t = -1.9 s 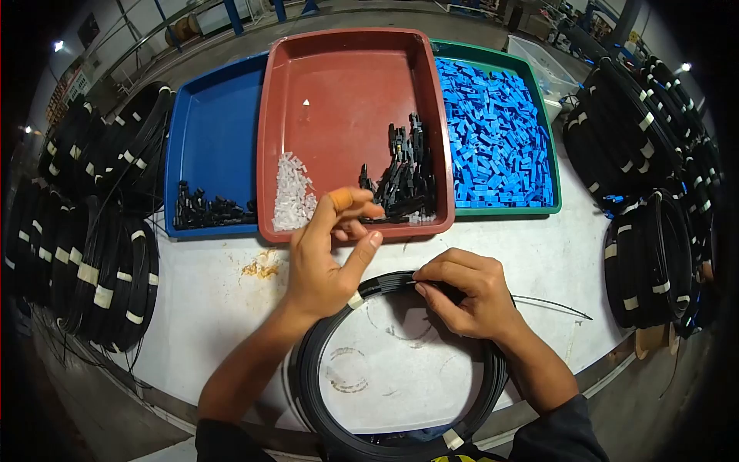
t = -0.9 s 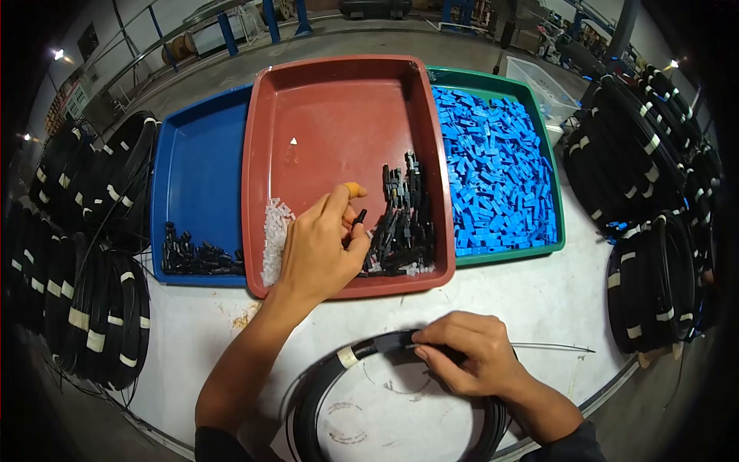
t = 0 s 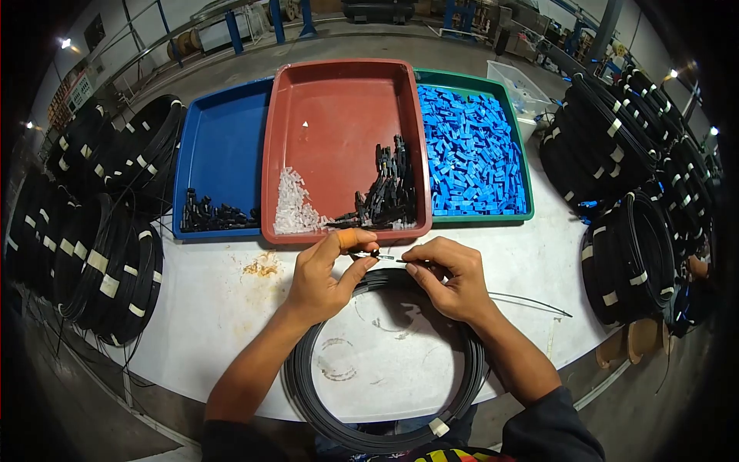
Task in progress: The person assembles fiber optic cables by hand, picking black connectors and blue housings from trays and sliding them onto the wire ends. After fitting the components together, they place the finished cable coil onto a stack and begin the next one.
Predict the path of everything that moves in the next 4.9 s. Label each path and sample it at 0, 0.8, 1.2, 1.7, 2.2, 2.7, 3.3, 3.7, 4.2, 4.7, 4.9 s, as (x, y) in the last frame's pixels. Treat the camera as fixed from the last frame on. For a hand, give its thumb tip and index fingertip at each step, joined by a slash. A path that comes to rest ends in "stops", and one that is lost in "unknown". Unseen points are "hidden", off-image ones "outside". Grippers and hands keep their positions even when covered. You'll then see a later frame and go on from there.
black connector: (363, 253) (379, 269) (379, 270) (379, 270) (379, 270) (375, 270) (374, 276) stops
left hand: (369, 262)/(367, 235) (374, 273)/(373, 259) (376, 274)/(373, 262) (377, 276)/(374, 264) (373, 278)/(370, 260) (386, 276)/(378, 254) (386, 280)/(382, 263) (389, 287)/(384, 276) (389, 290)/(386, 279) (384, 283)/(354, 261) (386, 284)/(357, 266)
right hand: (411, 266)/(407, 255) (409, 273)/(407, 267) (411, 274)/(407, 268) (412, 275)/(402, 265) (413, 275)/(402, 265) (411, 280)/(402, 264) (411, 281)/(400, 270) (402, 286)/(404, 277) (404, 290)/(409, 284) (418, 280)/(410, 262) (410, 281)/(413, 267)

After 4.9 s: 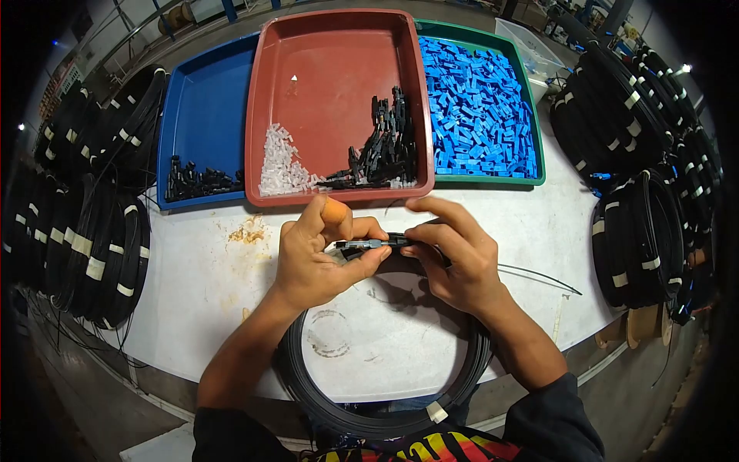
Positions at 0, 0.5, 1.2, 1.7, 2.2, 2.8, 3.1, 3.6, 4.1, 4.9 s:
black connector: (371, 244) (384, 254) (394, 247) (400, 244) (399, 248) (402, 250) (400, 247) (398, 250) (398, 250) (390, 241)
left hand: (381, 251)/(347, 229) (396, 263)/(376, 242) (387, 258)/(379, 246) (386, 256)/(382, 249) (387, 259)/(386, 252) (389, 262)/(391, 256) (388, 259)/(389, 250) (383, 261)/(379, 256) (383, 259)/(382, 253) (373, 248)/(372, 241)
right hand: (409, 247)/(412, 232) (418, 260)/(411, 242) (421, 246)/(413, 236) (407, 247)/(407, 234) (413, 251)/(410, 239) (408, 252)/(406, 241) (406, 250)/(406, 239) (406, 253)/(406, 241) (410, 252)/(409, 243) (416, 250)/(406, 231)

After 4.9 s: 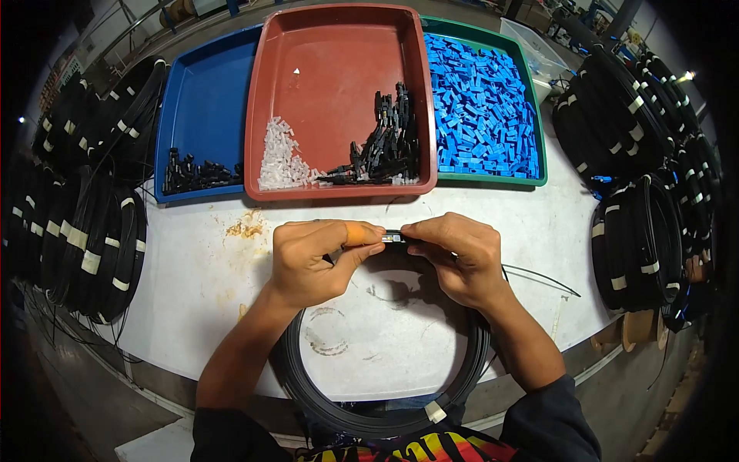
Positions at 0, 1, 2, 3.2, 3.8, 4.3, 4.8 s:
coiled black fiber optic cable: (383, 337) (385, 336) (364, 310) (379, 335) (381, 343) (376, 338) (377, 338)
black connector: (393, 238) (382, 247) (392, 256) (387, 244) (388, 236) (380, 242) (379, 243)
left hand: (375, 246)/(374, 238) (374, 249)/(373, 224) (273, 133)/(282, 123) (301, 124)/(303, 113) (360, 231)/(356, 223) (355, 234)/(349, 227) (362, 236)/(350, 229)
right hand: (419, 248)/(409, 229) (423, 266)/(389, 243) (429, 265)/(399, 247) (434, 253)/(400, 234) (428, 242)/(404, 226) (425, 251)/(395, 235) (425, 249)/(397, 238)

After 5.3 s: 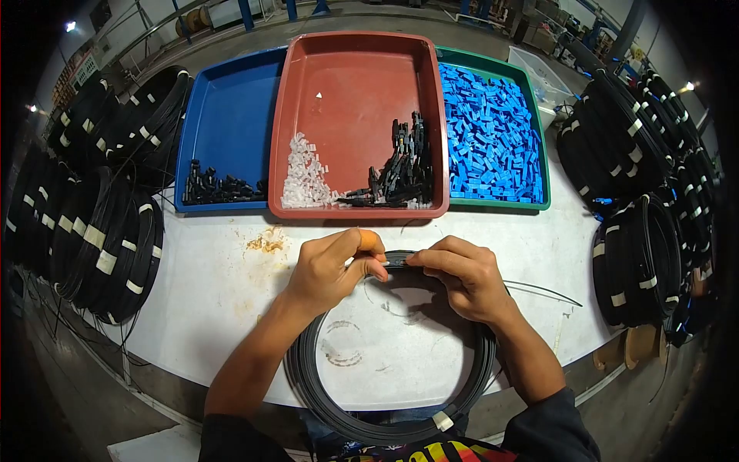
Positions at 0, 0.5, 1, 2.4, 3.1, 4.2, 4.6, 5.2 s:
coiled black fiber optic cable: (391, 348) (391, 348) (392, 348) (392, 349) (409, 345) (432, 304) (430, 305) (407, 350)
black connector: (396, 263) (397, 265) (403, 274) (405, 283) (395, 282) (385, 282) (390, 278) (398, 266)
left hand: (382, 258)/(372, 250) (386, 264)/(374, 251) (392, 304)/(397, 245) (386, 288)/(409, 255) (369, 314)/(378, 219) (504, 164)/(515, 165) (509, 152)/(521, 150) (389, 217)/(392, 202)
right hand: (442, 274)/(411, 256) (445, 276)/(410, 262) (424, 273)/(423, 260) (425, 280)/(423, 272) (422, 289)/(412, 268) (415, 300)/(396, 273) (418, 295)/(401, 271) (429, 280)/(413, 259)

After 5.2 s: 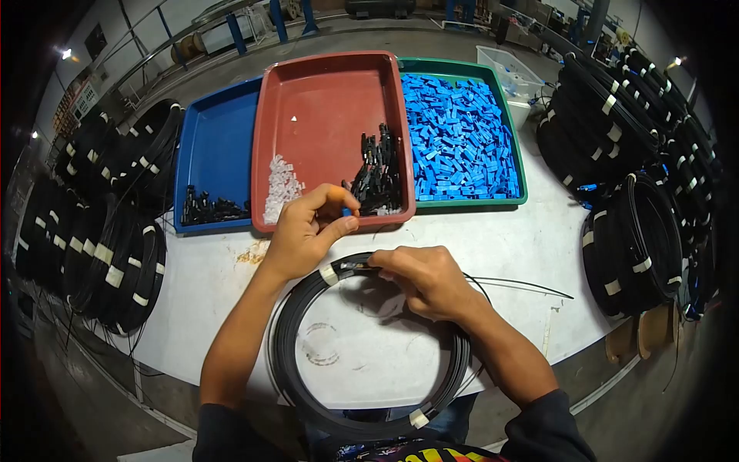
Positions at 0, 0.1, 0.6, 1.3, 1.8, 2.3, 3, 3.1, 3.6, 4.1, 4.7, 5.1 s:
coiled black fiber optic cable: (372, 346) (368, 349) (358, 352) (358, 341) stops
black connector: (359, 267) (361, 263) (340, 250) (347, 263) (351, 271) (355, 271) (349, 264) (349, 264) (380, 236) (371, 245) (363, 252) (366, 263)
blue connector housing: (346, 213) (330, 229) (318, 248) (328, 260) hidden hidden (333, 262) (332, 260) (321, 249) (333, 249) (331, 252) (345, 266)
left hand: (350, 223)/(351, 210) (342, 238)/(341, 226) (333, 260)/(328, 246) (340, 271)/(337, 260) (342, 280)/(339, 271) (346, 275)/(344, 264) (347, 272)/(344, 252) (344, 272)/(338, 243) (332, 261)/(309, 244) (333, 258)/(322, 246) (336, 260)/(309, 202) (347, 274)/(329, 213)
right hand: (393, 280)/(370, 260) (390, 275)/(371, 258) (375, 260)/(348, 247) (384, 278)/(352, 261) (382, 290)/(354, 267) (385, 291)/(358, 266) (383, 289)/(352, 263) (383, 287)/(352, 263) (394, 243)/(388, 230) (393, 248)/(387, 232) (388, 251)/(410, 203) (384, 259)/(394, 222)

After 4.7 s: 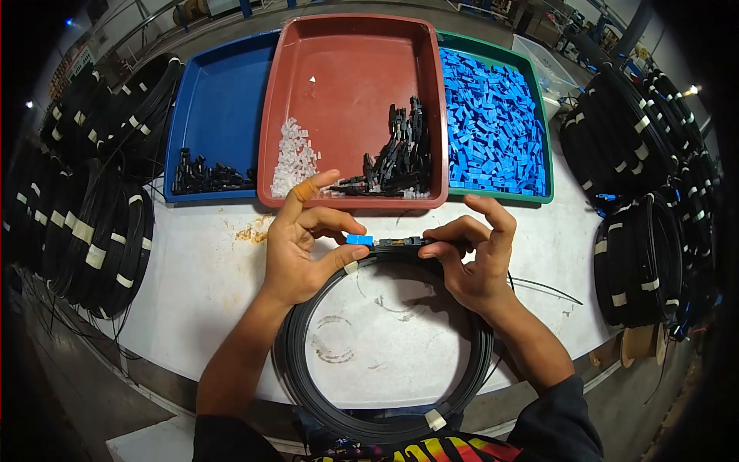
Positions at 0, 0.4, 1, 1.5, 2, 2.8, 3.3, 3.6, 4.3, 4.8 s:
black connector: (398, 244) (401, 256) (405, 261) (404, 263) (402, 266) (407, 267) stops
blue connector housing: (360, 240) (376, 258) (379, 266) (380, 267) (377, 272) hidden hidden hidden hidden hidden
left hand: (365, 250)/(337, 178) (375, 266)/(362, 193) (385, 271)/(376, 233) (390, 273)/(384, 235) (384, 276)/(373, 240) (393, 276)/(394, 268) (395, 280)/(388, 274) stops
right hand: (423, 242)/(464, 195) (418, 251)/(443, 214) (431, 259)/(429, 255) (431, 267)/(430, 262) (430, 270)/(426, 261) (420, 279)/(421, 270) (423, 285)/(422, 269) (423, 275)/(419, 275) (419, 270)/(417, 268) (417, 272)/(417, 268)

